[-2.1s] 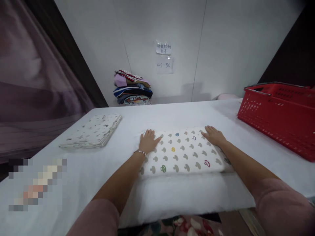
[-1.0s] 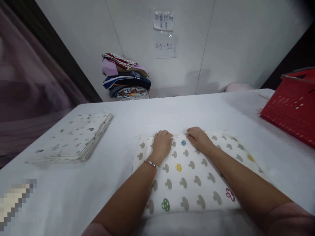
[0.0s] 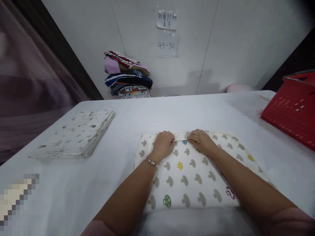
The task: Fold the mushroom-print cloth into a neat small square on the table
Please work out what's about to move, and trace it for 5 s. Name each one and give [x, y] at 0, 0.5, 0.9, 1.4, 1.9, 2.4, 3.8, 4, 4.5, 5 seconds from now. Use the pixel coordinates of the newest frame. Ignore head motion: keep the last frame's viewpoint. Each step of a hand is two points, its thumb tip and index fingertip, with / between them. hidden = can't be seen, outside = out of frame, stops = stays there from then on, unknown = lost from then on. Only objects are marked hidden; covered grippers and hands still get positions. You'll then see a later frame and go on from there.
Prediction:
left hand: [172, 141]/[174, 142] [172, 136]/[173, 137] [171, 136]/[173, 137] [172, 137]/[175, 132] [172, 138]/[177, 137] [173, 138]/[179, 135] [173, 138]/[175, 138] stops

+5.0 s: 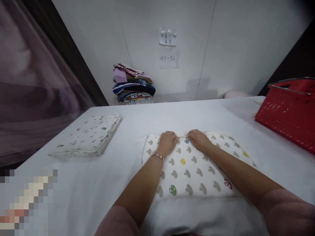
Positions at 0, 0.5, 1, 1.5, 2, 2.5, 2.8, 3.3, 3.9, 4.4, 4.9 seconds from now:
left hand: [178, 138]/[178, 140] [179, 138]/[178, 140] [178, 137]/[178, 140] [177, 134]/[176, 136] [175, 133]/[176, 136] [169, 134]/[165, 137] [164, 133]/[160, 137] [178, 145]/[178, 139] [176, 144]/[177, 137] unknown
right hand: [188, 137]/[186, 138] [188, 137]/[186, 138] [189, 137]/[186, 138] [188, 134]/[185, 134] [189, 133]/[189, 134] [191, 134]/[192, 134] [191, 134]/[192, 134] [189, 133]/[192, 133] [202, 130]/[201, 125] [215, 137]/[217, 129] [211, 147]/[210, 139]

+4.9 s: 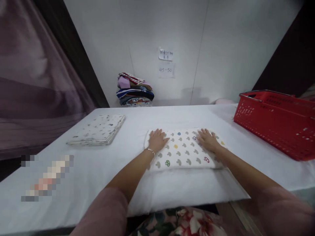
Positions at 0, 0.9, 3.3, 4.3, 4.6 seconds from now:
white mushroom-print cloth: [184, 149] [193, 150] [206, 145] stops
left hand: [168, 138]/[165, 134] [151, 149]/[146, 144] [210, 145]/[205, 138] [203, 144]/[202, 142] [201, 142]/[198, 138]
right hand: [197, 138]/[197, 133] [175, 156]/[175, 147] [220, 139]/[207, 139] [218, 139]/[219, 135] [217, 139]/[219, 133]

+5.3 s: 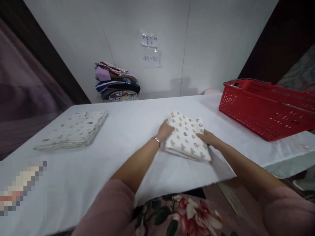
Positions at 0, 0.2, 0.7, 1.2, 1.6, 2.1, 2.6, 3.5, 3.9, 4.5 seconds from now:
white mushroom-print cloth: [187, 136] [166, 135] stops
left hand: [174, 129]/[169, 121] [156, 125]/[153, 120] [168, 158]/[168, 145] [171, 153]/[172, 146] [175, 157]/[178, 150] [175, 161]/[181, 152] [141, 149]/[145, 144] [143, 129]/[143, 126] [144, 124]/[146, 118] [140, 122]/[141, 124]
right hand: [193, 136]/[196, 132] [186, 142]/[188, 135] [189, 122]/[189, 123] [182, 121]/[187, 125] [185, 124]/[190, 126] [185, 121]/[185, 121] [186, 137]/[186, 130] [162, 138]/[161, 131] stops

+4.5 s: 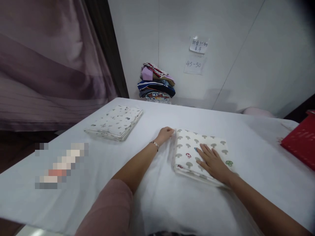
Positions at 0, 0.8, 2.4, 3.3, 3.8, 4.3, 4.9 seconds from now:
white mushroom-print cloth: [201, 154] [205, 157] [201, 154] [190, 151] stops
left hand: [175, 131]/[175, 132] [179, 161]/[176, 155] [190, 139]/[184, 131] [162, 147]/[159, 144] [190, 175]/[187, 180] [190, 180]/[187, 185] [181, 172]/[180, 171]
right hand: [199, 162]/[196, 149] [185, 162]/[183, 150] [213, 142]/[214, 135] [205, 187]/[198, 177] [200, 172]/[194, 167] [194, 182]/[190, 172] [198, 172]/[195, 163]

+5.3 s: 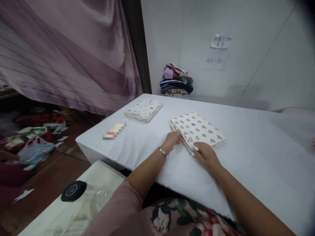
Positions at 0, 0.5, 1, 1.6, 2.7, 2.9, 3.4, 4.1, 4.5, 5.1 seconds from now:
left hand: [182, 132]/[182, 134] [182, 121]/[178, 122] unknown
right hand: [197, 151]/[193, 144] [197, 152]/[192, 146] [195, 153]/[191, 147] [193, 149]/[192, 144] [192, 150]/[189, 144] [194, 148]/[190, 143] [200, 145]/[193, 139] [191, 148]/[188, 139] [190, 145]/[189, 139] [192, 142]/[190, 135]

